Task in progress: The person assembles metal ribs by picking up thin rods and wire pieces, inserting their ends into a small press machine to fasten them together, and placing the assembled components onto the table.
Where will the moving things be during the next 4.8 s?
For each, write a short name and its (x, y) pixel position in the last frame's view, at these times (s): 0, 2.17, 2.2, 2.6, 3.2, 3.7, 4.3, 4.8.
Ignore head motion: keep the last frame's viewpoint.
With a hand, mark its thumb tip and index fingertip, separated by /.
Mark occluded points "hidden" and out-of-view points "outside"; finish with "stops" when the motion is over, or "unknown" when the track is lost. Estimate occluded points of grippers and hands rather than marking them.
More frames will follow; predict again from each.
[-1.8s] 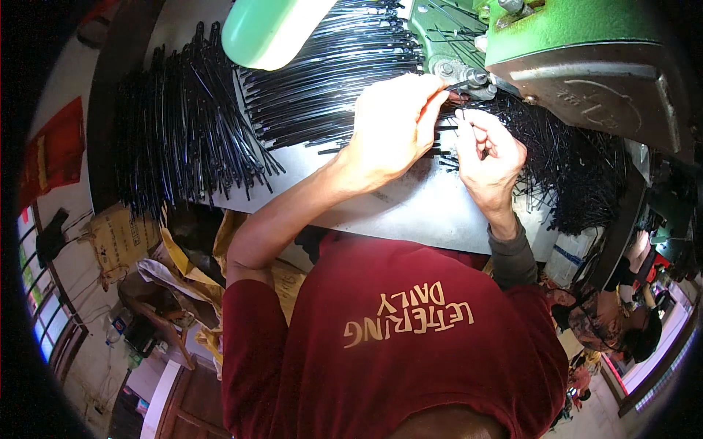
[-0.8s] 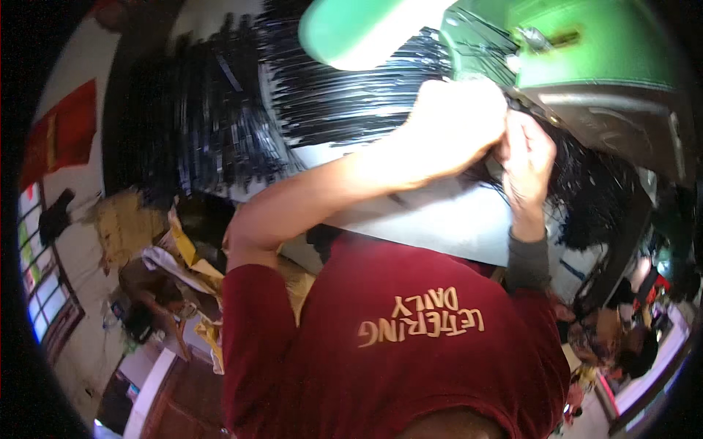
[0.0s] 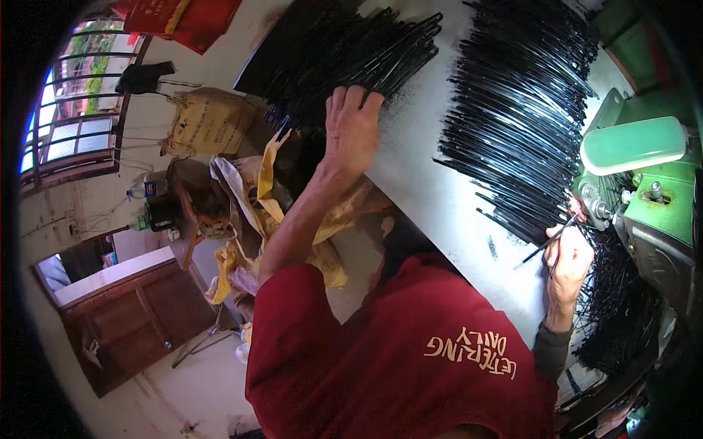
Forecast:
black folding metal rib assembly: (546, 244) hidden hidden (592, 239) (594, 238) (600, 242) stops
left hand: (374, 121)/(382, 101) (563, 191)/(589, 191) (567, 195)/(592, 196) (577, 204)/(593, 198) (576, 205)/(594, 200) (586, 218)/(598, 211) (586, 216)/(599, 210) (583, 212)/(598, 210)
right hand: (565, 228)/(549, 236) (541, 269)/(544, 265) (545, 265)/(549, 261) (574, 234)/(577, 234) (577, 233)/(578, 234) (587, 235)/(586, 236) stops

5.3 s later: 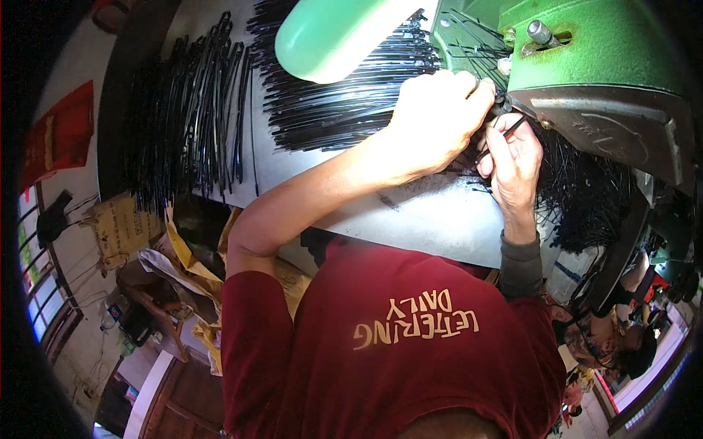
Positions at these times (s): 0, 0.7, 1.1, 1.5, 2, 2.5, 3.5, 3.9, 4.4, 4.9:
black folding metal rib assembly: (510, 130) (459, 125) (447, 118) (454, 113) (483, 87) (481, 82) (481, 82) (485, 83) (473, 205) (451, 219)
left hand: (477, 106)/(485, 99) (442, 133)/(437, 130) (411, 132)/(413, 149) (379, 105)/(398, 106) (451, 66)/(465, 69) (451, 64)/(459, 69) (459, 65)/(466, 71) (457, 61)/(464, 66) (417, 169)/(429, 174) (411, 185)/(421, 190)
right hand: (491, 130)/(492, 130) (502, 131)/(479, 131) (479, 123)/(463, 107) (535, 137)/(516, 120) (556, 134)/(539, 112) (551, 128)/(534, 112) (551, 131)/(531, 109) (546, 145)/(517, 132) (596, 369)/(623, 331) (541, 345)/(554, 294)

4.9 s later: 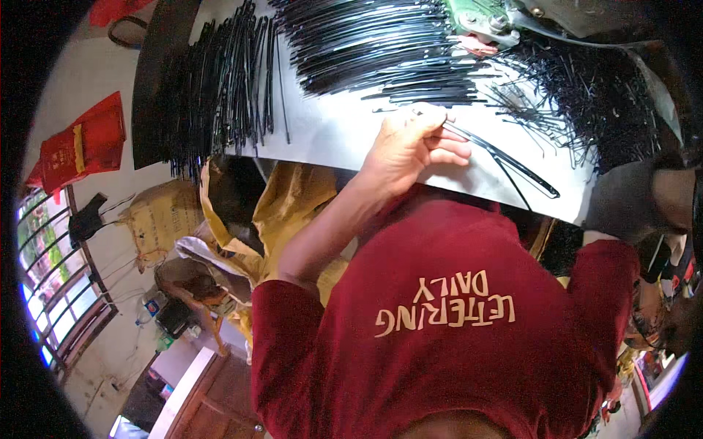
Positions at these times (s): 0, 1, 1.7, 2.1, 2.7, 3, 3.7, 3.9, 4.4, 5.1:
black folding metal rib assembly: (487, 147) (490, 154) (488, 159) (480, 163) (472, 163) (408, 119) (455, 97) (453, 104) (452, 102) (459, 100)
thin black wire rod: hidden hidden hidden hidden hidden hidden hidden (536, 141) (523, 129) (526, 117)
left hand: (441, 114)/(452, 121) (444, 118)/(453, 127) (449, 119)/(457, 134) (442, 117)/(451, 123) (441, 118)/(443, 124) (388, 71)/(395, 79) (483, 50)/(487, 55) (495, 48)/(492, 47) (488, 44)/(486, 26) (504, 39)/(505, 28)
right hand: (613, 216)/(603, 132) (572, 77)/(558, 38) (559, 66)/(558, 53) (658, 119)/(659, 116) (640, 138)/(643, 131) (643, 139)/(646, 135) (508, 56)/(504, 51) (509, 51)/(505, 53) (503, 42)/(494, 44) (519, 39)/(506, 48)

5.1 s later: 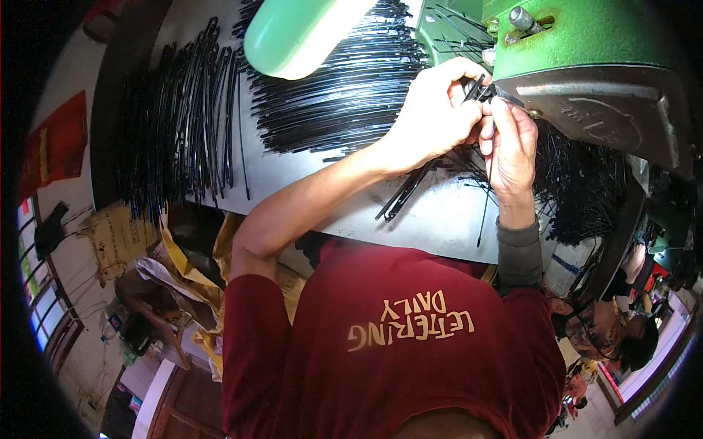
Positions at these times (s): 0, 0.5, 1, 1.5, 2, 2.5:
black folding metal rib assembly: (422, 170) (423, 169) (424, 168) (425, 167) (433, 160) (443, 166)
thin black wire rod: (488, 187) (487, 183) (487, 183) (490, 183) (472, 195) (453, 208)
right hand: (497, 103)/(480, 111) (497, 101)/(481, 113) (500, 100)/(481, 112) (500, 99)/(484, 112) (492, 114)/(478, 132) (467, 148)/(449, 172)

